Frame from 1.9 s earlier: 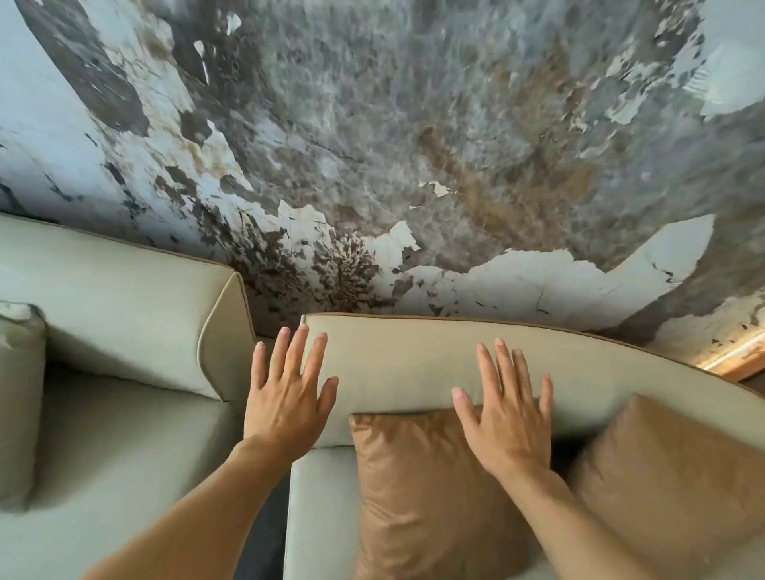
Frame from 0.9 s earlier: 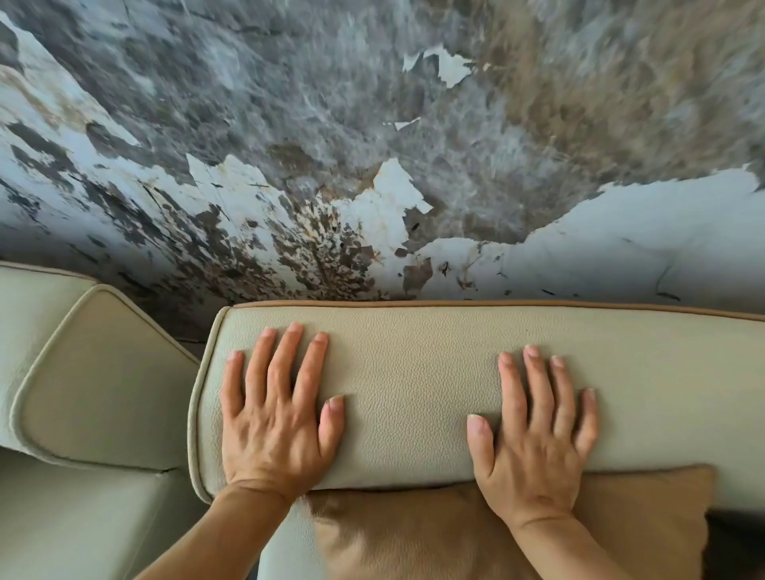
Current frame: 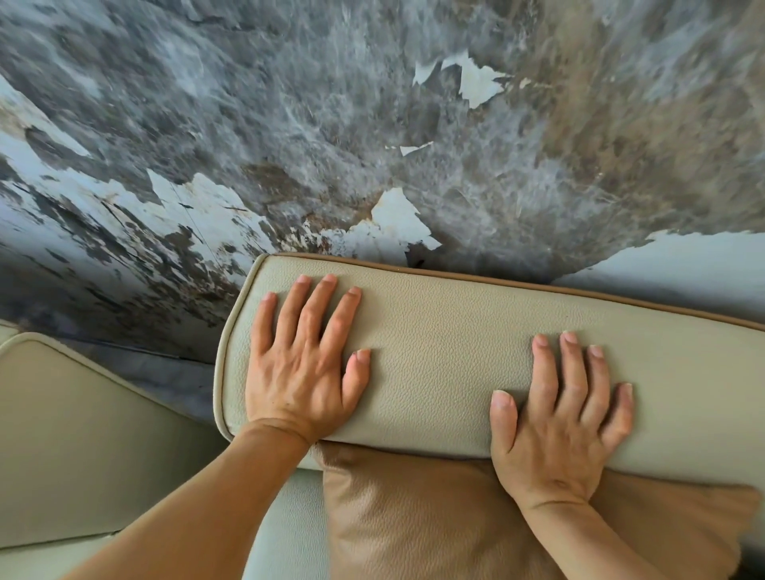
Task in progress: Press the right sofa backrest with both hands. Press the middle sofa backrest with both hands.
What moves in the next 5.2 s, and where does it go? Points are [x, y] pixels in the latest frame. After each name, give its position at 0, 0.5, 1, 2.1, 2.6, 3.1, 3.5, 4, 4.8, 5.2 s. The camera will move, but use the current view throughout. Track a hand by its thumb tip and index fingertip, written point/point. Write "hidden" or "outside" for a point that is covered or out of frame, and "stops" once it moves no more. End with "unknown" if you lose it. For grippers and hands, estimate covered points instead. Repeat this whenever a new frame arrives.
beige leather chaise sofa with rounded end: [514, 437] [516, 404] [524, 405] [383, 430] stops
left hand: [361, 341]/[343, 288] [378, 306]/[362, 258] [380, 300]/[366, 252] [124, 461]/[163, 290] unknown
right hand: [508, 381]/[553, 337] [511, 350]/[557, 309] [512, 342]/[557, 301] outside unknown

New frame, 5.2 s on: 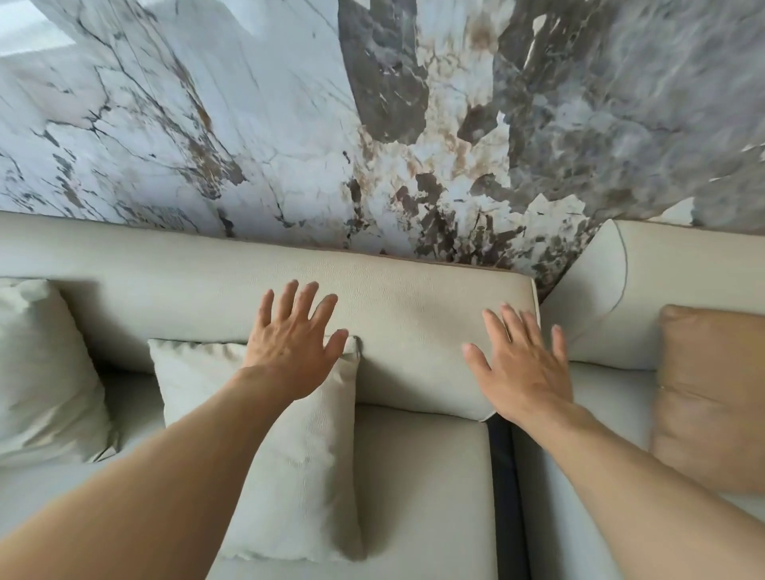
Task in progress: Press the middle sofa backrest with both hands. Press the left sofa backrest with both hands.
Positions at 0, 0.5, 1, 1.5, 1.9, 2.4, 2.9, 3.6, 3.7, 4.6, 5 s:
beige leather sofa with curved armrest: [179, 437] [179, 437] [298, 378] [314, 357] [319, 351] [320, 345] [303, 350] [224, 384] stops
left hand: [343, 326]/[334, 287] [352, 303]/[342, 266] [374, 304]/[352, 257] [379, 276]/[354, 232] [381, 263]/[355, 223] [381, 253]/[354, 216] [383, 251]/[355, 212] [367, 273]/[347, 236] [356, 273]/[338, 233] outside outside
right hand: [470, 339]/[487, 304] [445, 322]/[463, 290] [444, 301]/[462, 276] [448, 267]/[462, 240] [447, 252]/[459, 227] [444, 244]/[456, 220] [443, 245]/[457, 222] [446, 267]/[458, 237] [437, 268]/[450, 235] [79, 288]/[123, 238] [14, 268]/[54, 226]

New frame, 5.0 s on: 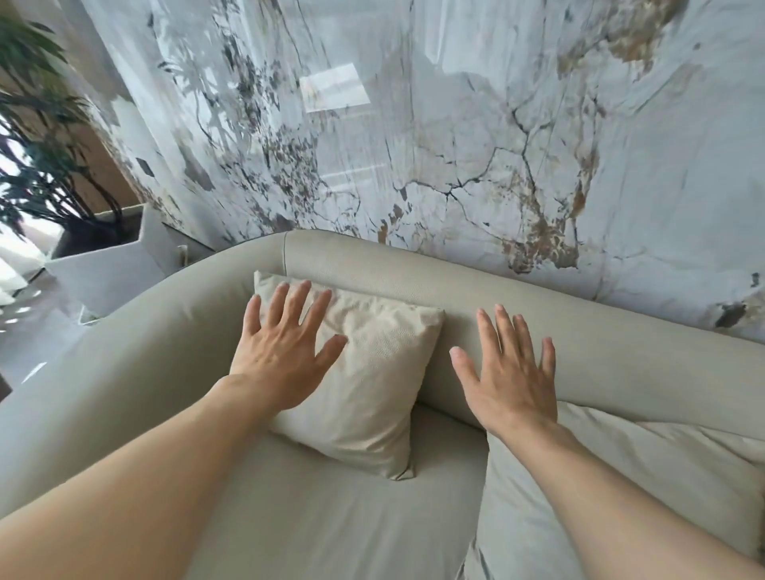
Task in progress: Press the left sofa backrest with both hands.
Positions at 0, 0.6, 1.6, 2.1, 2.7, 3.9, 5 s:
beige leather sofa with curved armrest: [436, 466] [436, 466] [432, 410] [438, 395] [441, 382] [402, 453] [402, 453]
left hand: [338, 329]/[321, 280] [291, 280]/[291, 251] [335, 286]/[330, 254] [347, 274]/[343, 242] [360, 260]/[357, 230] [347, 243]/[352, 223] [234, 206]/[257, 184]
right hand: [456, 343]/[480, 304] [363, 301]/[395, 276] [376, 302]/[402, 280] [386, 289]/[411, 267] [395, 274]/[420, 253] [396, 260]/[421, 244] [304, 229]/[348, 215]

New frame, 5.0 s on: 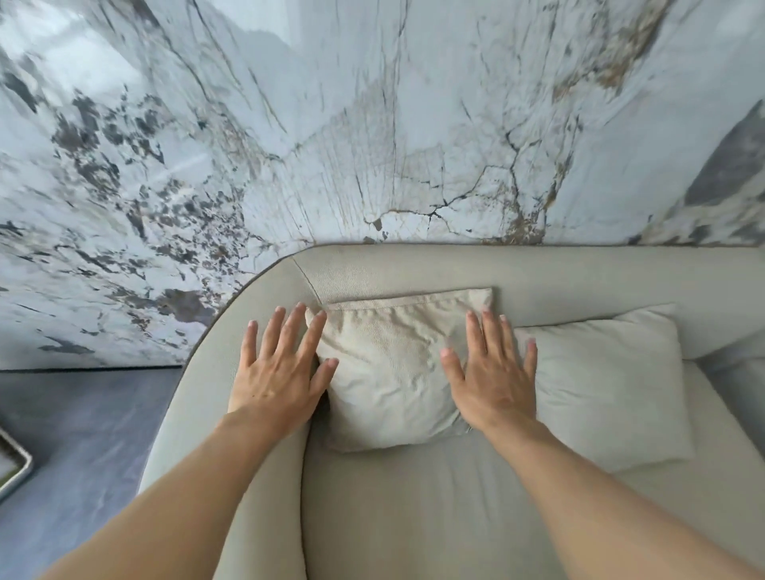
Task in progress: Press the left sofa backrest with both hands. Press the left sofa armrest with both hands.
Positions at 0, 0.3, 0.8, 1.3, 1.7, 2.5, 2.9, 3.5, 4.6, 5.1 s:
beige leather sofa with curved armrest: [460, 448] [460, 448] [460, 448] [460, 448] [460, 448] [460, 448] [437, 464] [427, 461] [445, 438] [452, 427]
left hand: [328, 354]/[314, 306] [322, 326]/[315, 271] [399, 258]/[392, 200] [336, 250]/[361, 219] [279, 277]/[328, 233] [199, 361]/[249, 352] [211, 386]/[250, 371] [218, 384]/[255, 370] [295, 384]/[328, 370] [329, 383]/[361, 370]
right hand: [450, 343]/[476, 304] [459, 333]/[500, 295] [552, 299]/[606, 268] [441, 326]/[516, 301] [389, 395]/[503, 393] [152, 440]/[205, 467] [175, 459]/[213, 482] [185, 463]/[222, 487] [275, 464]/[312, 486] [314, 461]/[352, 482]

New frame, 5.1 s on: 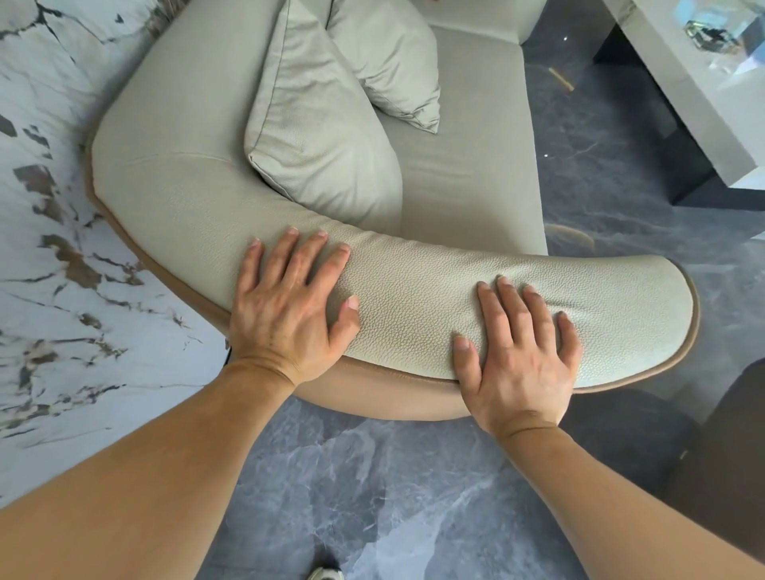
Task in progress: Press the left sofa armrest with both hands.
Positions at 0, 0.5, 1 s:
beige leather sofa with curved armrest: [406, 197] [410, 192] [451, 125]
left hand: [345, 298]/[335, 247] [345, 301]/[335, 252] [369, 260]/[349, 209]
right hand: [461, 329]/[487, 286] [462, 331]/[487, 289] [508, 296]/[546, 231]

